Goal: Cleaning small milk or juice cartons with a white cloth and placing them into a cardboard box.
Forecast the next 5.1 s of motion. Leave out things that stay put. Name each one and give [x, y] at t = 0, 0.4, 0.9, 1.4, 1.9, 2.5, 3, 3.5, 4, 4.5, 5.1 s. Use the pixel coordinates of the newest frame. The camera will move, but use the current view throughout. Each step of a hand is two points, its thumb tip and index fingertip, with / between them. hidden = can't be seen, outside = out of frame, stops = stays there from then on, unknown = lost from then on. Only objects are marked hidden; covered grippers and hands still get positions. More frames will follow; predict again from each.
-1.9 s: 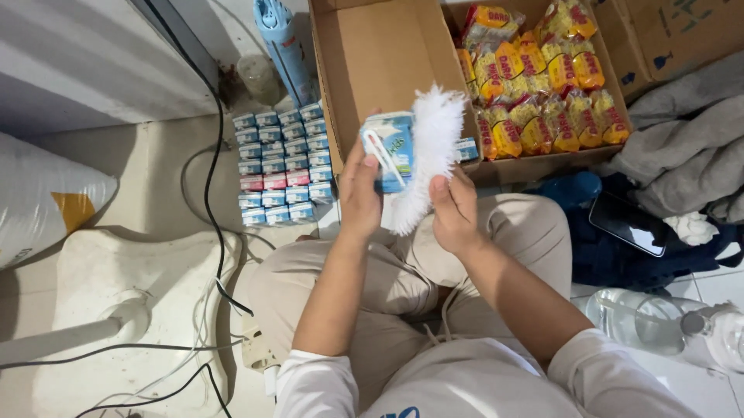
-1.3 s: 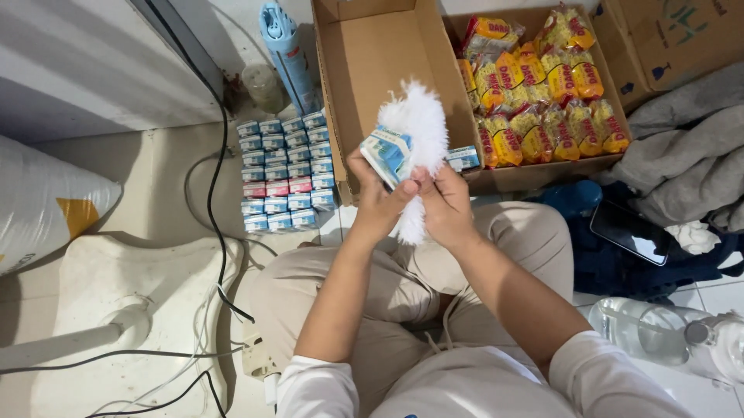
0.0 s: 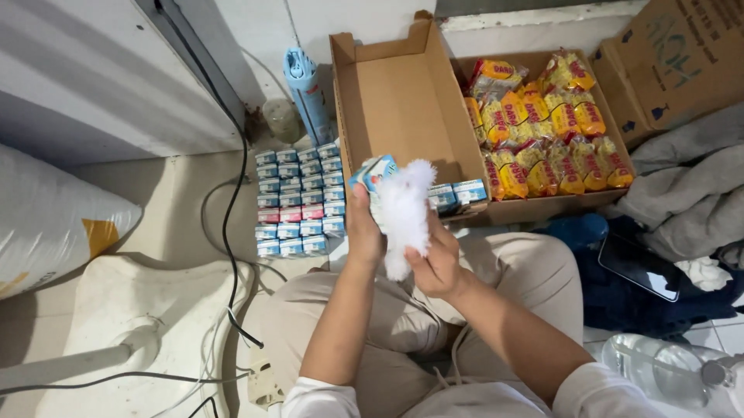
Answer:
small blue milk carton: [374, 182] [390, 185] [375, 191] [379, 205] [389, 205] [375, 183] [368, 186] [374, 182] [385, 189] [386, 189] [401, 199]
fluffy white cloth: [405, 211] [423, 162] [437, 201] [407, 183] [423, 185] [398, 202] [398, 218] [397, 213] [414, 202] [415, 196] [433, 201]
left hand: [358, 186]/[381, 172] [379, 184]/[405, 155] [335, 173]/[368, 164] [361, 184]/[382, 169] [364, 184]/[400, 165] [358, 181]/[383, 156] [338, 180]/[362, 151] [346, 181]/[372, 156] [374, 182]/[389, 163] [374, 181]/[392, 160] [381, 192]/[404, 165]
right hand: [409, 245]/[398, 216] [412, 206]/[402, 188] [454, 224]/[437, 225] [418, 210]/[396, 184] [430, 209]/[412, 217] [393, 242]/[386, 217] [392, 255]/[381, 230] [396, 252]/[385, 221] [409, 234]/[397, 206] [406, 232]/[398, 202] [422, 237]/[415, 210]

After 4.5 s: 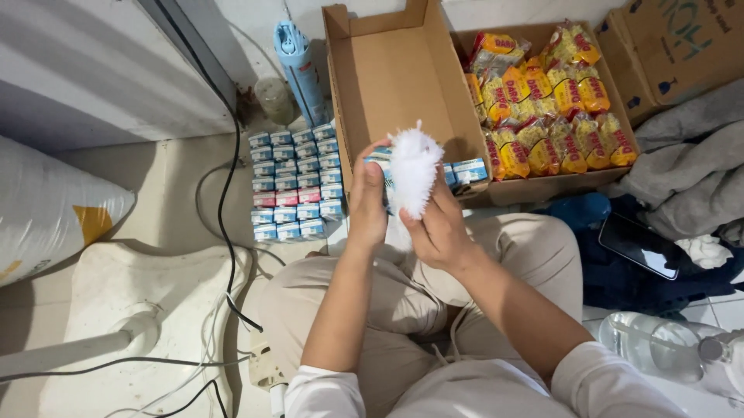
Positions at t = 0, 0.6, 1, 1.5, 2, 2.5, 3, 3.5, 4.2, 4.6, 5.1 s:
small blue milk carton: [381, 170] [398, 180] [362, 167] [359, 186] [377, 179] [385, 183] [382, 183] [380, 179] [378, 180] [381, 176] [391, 184]
fluffy white cloth: [413, 176] [432, 181] [395, 206] [422, 178] [424, 157] [429, 161] [420, 174] [426, 180] [423, 180] [450, 170] [434, 148]
left hand: [368, 161]/[388, 138] [377, 172]/[401, 143] [324, 164]/[354, 135] [349, 189]/[372, 150] [362, 178]/[384, 150] [383, 179]/[392, 145] [374, 180]/[383, 157] [369, 171]/[388, 159] [362, 175]/[384, 164] [347, 162]/[383, 151] [357, 169]/[390, 165]
right hand: [403, 214]/[395, 183] [420, 219]/[413, 192] [407, 252]/[390, 223] [442, 201]/[419, 186] [444, 167]/[414, 157] [462, 159]/[438, 166] [450, 165]/[427, 171] [454, 167]/[433, 173] [450, 169]/[434, 177] [503, 148]/[464, 133] [474, 164]/[441, 142]

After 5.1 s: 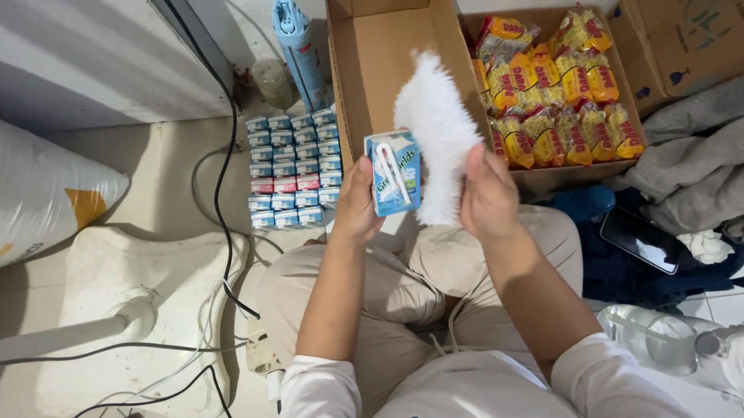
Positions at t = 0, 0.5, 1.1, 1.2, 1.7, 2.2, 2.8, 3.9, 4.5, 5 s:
small blue milk carton: [394, 172] [389, 174] [373, 168] [376, 166] [388, 168] [380, 174] [382, 171] [376, 171] [379, 169] [386, 172]
fluffy white cloth: [439, 137] [418, 137] [401, 165] [408, 171] [421, 145] [415, 151] [418, 158] [411, 171] [420, 171] [425, 159]
left hand: [360, 156]/[394, 153] [397, 179]/[393, 143] [369, 157]/[378, 136] [373, 159]/[380, 138] [380, 166]/[392, 149] [361, 162]/[381, 157] [361, 161]/[381, 153] [355, 166]/[373, 150] [364, 166]/[377, 144] [366, 165]/[385, 158]
right hand: [479, 154]/[447, 131] [411, 172]/[402, 162] [403, 212]/[391, 171] [403, 216]/[395, 177] [436, 180]/[400, 165] [428, 178]/[410, 204] [427, 187]/[399, 198] [419, 191]/[406, 220] [429, 196]/[417, 225] [437, 176]/[418, 201]

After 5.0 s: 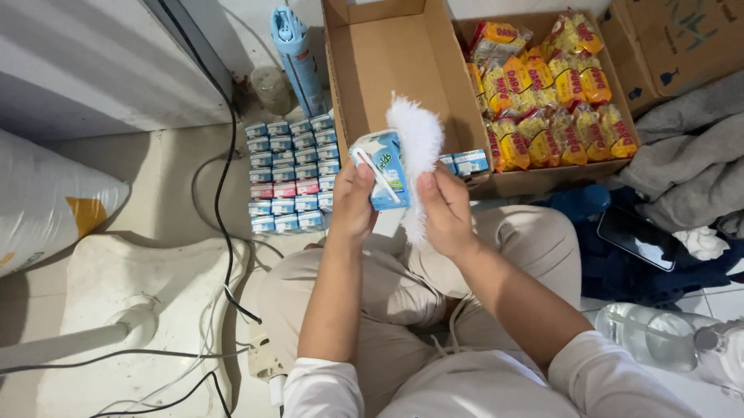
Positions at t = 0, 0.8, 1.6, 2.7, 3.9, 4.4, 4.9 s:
small blue milk carton: [380, 171] [365, 156] [365, 150] [380, 141] [358, 152] [362, 153] [373, 152]
fluffy white cloth: [417, 157] [401, 160] [402, 155] [413, 133] [384, 147] [391, 149] [404, 153]
left hand: [360, 164]/[379, 156] [338, 139]/[370, 111] [337, 132]/[366, 116] [377, 146]/[384, 128] [353, 128]/[378, 129] [354, 139]/[389, 141] [368, 156]/[395, 140]
right hand: [430, 173]/[412, 198] [401, 192]/[384, 176] [399, 183]/[382, 181] [409, 166]/[397, 175] [381, 184]/[372, 162] [385, 183]/[377, 158] [402, 186]/[391, 171]

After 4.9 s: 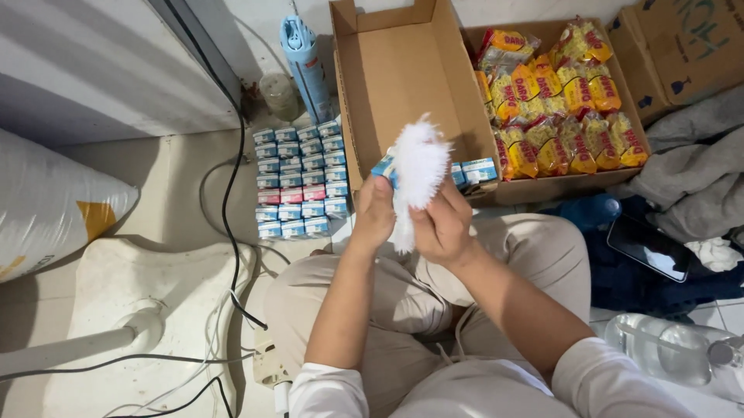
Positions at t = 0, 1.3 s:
small blue milk carton: [386, 172] [396, 194]
fluffy white cloth: [417, 174] [419, 194]
left hand: [381, 177]/[407, 160] [418, 201]/[414, 168]
right hand: [414, 207]/[404, 192] [436, 208]/[426, 186]

